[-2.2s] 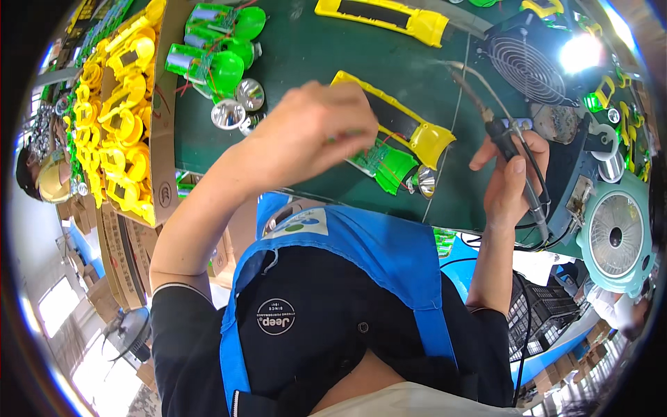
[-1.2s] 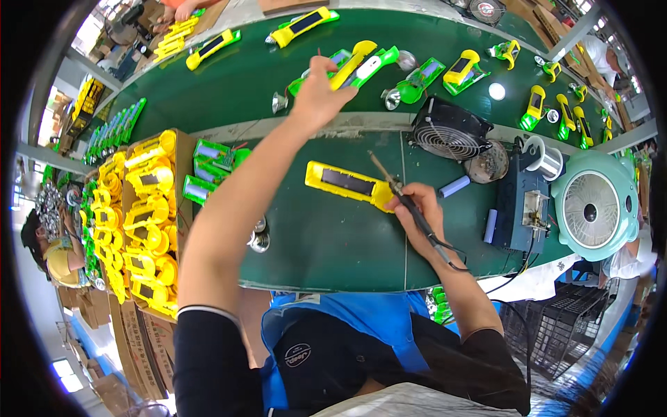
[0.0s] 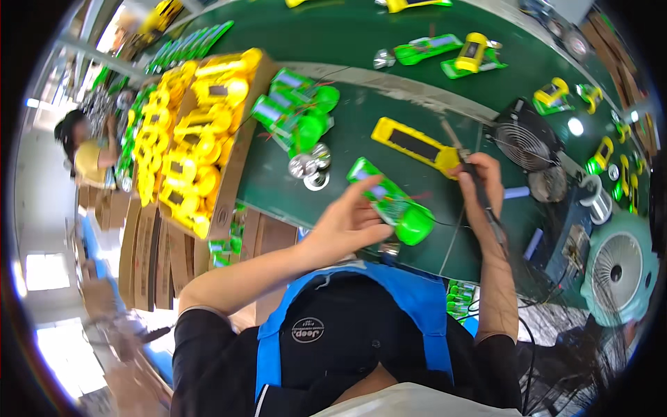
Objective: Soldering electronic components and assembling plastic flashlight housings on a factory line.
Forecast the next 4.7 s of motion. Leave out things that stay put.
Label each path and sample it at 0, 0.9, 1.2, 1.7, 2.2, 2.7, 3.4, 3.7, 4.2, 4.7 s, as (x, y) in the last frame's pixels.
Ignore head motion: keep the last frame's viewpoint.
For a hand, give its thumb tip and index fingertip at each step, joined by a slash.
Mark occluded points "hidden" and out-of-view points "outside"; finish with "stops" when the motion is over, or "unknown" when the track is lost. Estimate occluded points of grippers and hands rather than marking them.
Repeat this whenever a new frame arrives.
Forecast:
soldering iron: (474, 179) (495, 233) (488, 235) (484, 230) (492, 222) (494, 192) (459, 162) (472, 195) (485, 201) (475, 201)
yellow flashlight cover with solar panel: (417, 145) (418, 147) (418, 147) (418, 147) (418, 147) (418, 147) (413, 142) (433, 181) (436, 186) (434, 187)
green flashlight housing with circuit board: (390, 200) (419, 188) (418, 188) (417, 187) (417, 188) (415, 189) (382, 202) stops
left hand: (389, 230)/(384, 177) (418, 193)/(420, 188) (412, 194)/(416, 189) (412, 195)/(415, 190) (412, 195)/(415, 190) (412, 195)/(414, 188) (416, 179)/(420, 168) (384, 164)/(383, 166) (403, 171)/(402, 170) (404, 173)/(402, 171)
right hand: (461, 174)/(469, 157) (491, 226)/(491, 220) (483, 226)/(484, 222) (477, 228)/(482, 223) (494, 225)/(495, 216) (494, 198)/(501, 188) (444, 161)/(454, 146) (462, 200)/(474, 185) (475, 190)/(474, 190) (471, 194)/(471, 189)

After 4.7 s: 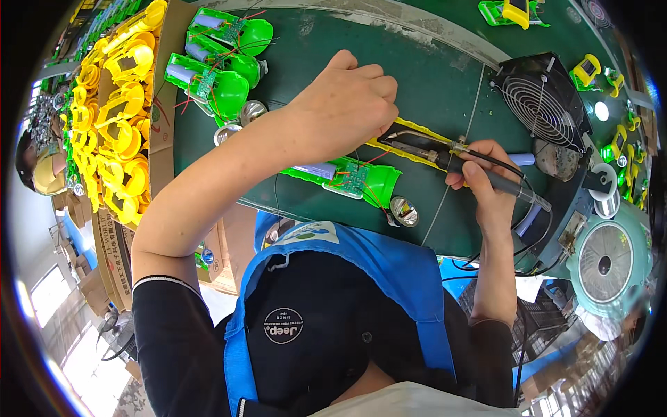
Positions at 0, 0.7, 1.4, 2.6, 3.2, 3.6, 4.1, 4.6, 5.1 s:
soldering iron: (469, 170) (486, 174) (499, 180) (491, 188) (489, 190) (495, 187) (475, 184) (487, 174) (485, 204)
yellow flashlight cover with solar panel: (415, 144) (420, 144) (424, 146) (395, 152) (395, 154) (395, 154) (398, 157) (391, 155) (392, 160)
green flashlight housing with circuit board: (342, 176) (342, 176) (342, 176) (342, 176) (342, 176) (342, 176) (342, 176) (342, 176) (368, 183)
left hand: (372, 126)/(369, 126) (375, 123)/(372, 123) (376, 137)/(376, 129) (390, 159)/(392, 158) (394, 159)/(392, 159) (390, 162)/(394, 157) (395, 160)/(395, 156) (293, 186)/(287, 179) (347, 189)/(356, 187)
right hand: (464, 162)/(464, 153) (490, 174)/(490, 159) (505, 183)/(507, 166) (484, 181)/(483, 177) (483, 185)/(484, 177) (495, 206)/(503, 184) (481, 204)/(485, 178) (499, 191)/(498, 168) (492, 212)/(489, 187)

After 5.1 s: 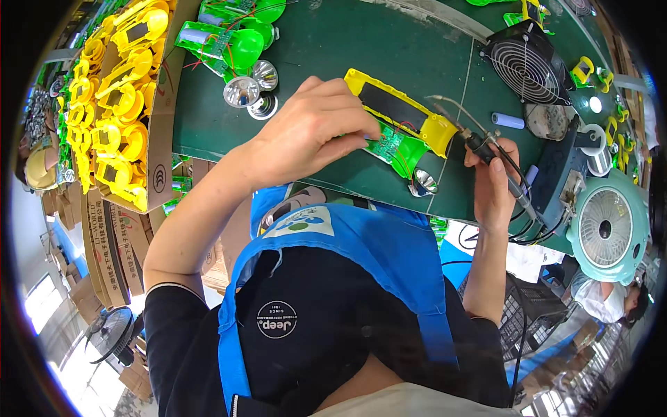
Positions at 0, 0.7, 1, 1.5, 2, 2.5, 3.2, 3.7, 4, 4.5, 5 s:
soldering iron: (488, 156) (467, 163) (468, 170) (496, 164) (508, 162) (501, 162) (494, 155) (508, 149) (509, 151) (504, 147) (560, 229)
yellow flashlight cover with solar panel: (399, 111) (401, 108) (400, 108) (400, 109) (387, 131) outside outside stops
green flashlight housing with circuit board: (375, 138) (377, 143) (377, 143) (381, 140) (372, 157) outside outside stops
green flashlight housing with circuit board: (495, 1) (495, 1) (495, 1) (495, 1) (495, 1) (495, 1) outside (203, 126) (212, 94) stops
bunch of yellow flashlight covers: hidden hidden hidden hidden hidden hidden hidden (120, 26) (112, 28) (130, 14) outside
left hand: (356, 140)/(366, 134) (363, 145)/(369, 140) (365, 143)/(369, 140) (372, 142)/(376, 137) (335, 153)/(358, 125) outside outside (222, 132)/(204, 106) (136, 65)/(122, 31) (142, 40)/outside unknown
right hand: (496, 160)/(489, 142) (466, 156)/(462, 151) (460, 167)/(462, 156) (508, 164)/(495, 151) (521, 167)/(509, 153) (516, 166)/(505, 157) (509, 165)/(501, 151) (520, 157)/(509, 146) (519, 159)/(510, 144) (515, 155)/(509, 146) (572, 240)/(566, 224)

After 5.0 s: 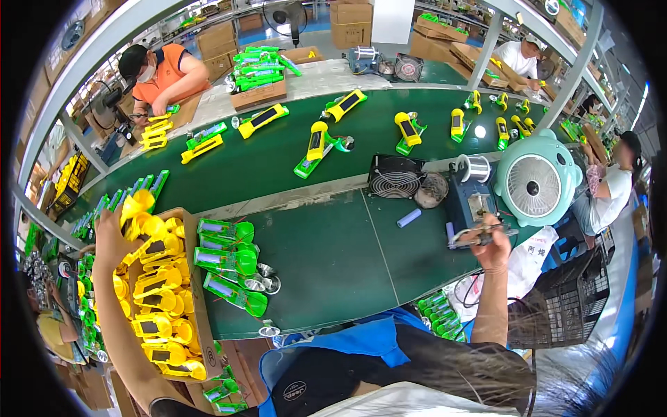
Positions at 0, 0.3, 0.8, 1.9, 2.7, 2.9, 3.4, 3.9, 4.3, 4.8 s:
soldering iron: (484, 236) (554, 234) (461, 227) (359, 238) (422, 260) (419, 260) (402, 274) (403, 274) (403, 274) (413, 247)
green flashlight housing with circuit board: (236, 294) (236, 294) (236, 294) (237, 295) (339, 271) stops
bunch of yellow flashlight covers: (133, 212) (312, 230) (322, 212) (316, 213) stops
yellow flashlight cover with solar panel: hidden hidden (338, 234) (329, 246) (340, 240) stops
left hand: (139, 242)/(127, 208) (298, 245)/(306, 208) (337, 246)/(331, 193) (225, 307)/(231, 290) (318, 297)/(318, 282) (345, 275)/(345, 270) stops
right hand: (495, 231)/(487, 228) (566, 237)/(559, 213) (476, 223)/(464, 219) (360, 246)/(358, 230) (435, 256)/(428, 252) (430, 256)/(423, 254) (407, 270)/(409, 266) (403, 271)/(405, 266) (404, 274)/(406, 268) (419, 251)/(420, 239)

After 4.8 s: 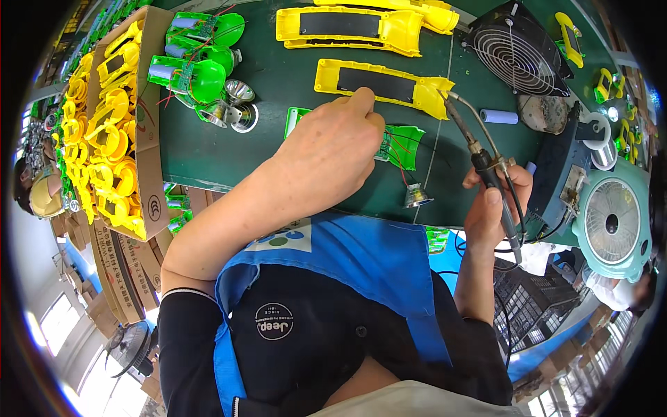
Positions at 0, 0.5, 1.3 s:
soldering iron: (487, 172) (496, 149) (468, 128)
green flashlight housing with circuit board: (363, 138) (319, 151) (319, 151)
yellow flashlight cover with solar panel: (382, 85) (382, 85) (387, 111)
left hand: (358, 143)/(358, 137) (390, 151)/(394, 137) (342, 97)/(338, 92)
right hand: (494, 190)/(501, 167) (496, 178)/(512, 150) (472, 128)/(471, 118)

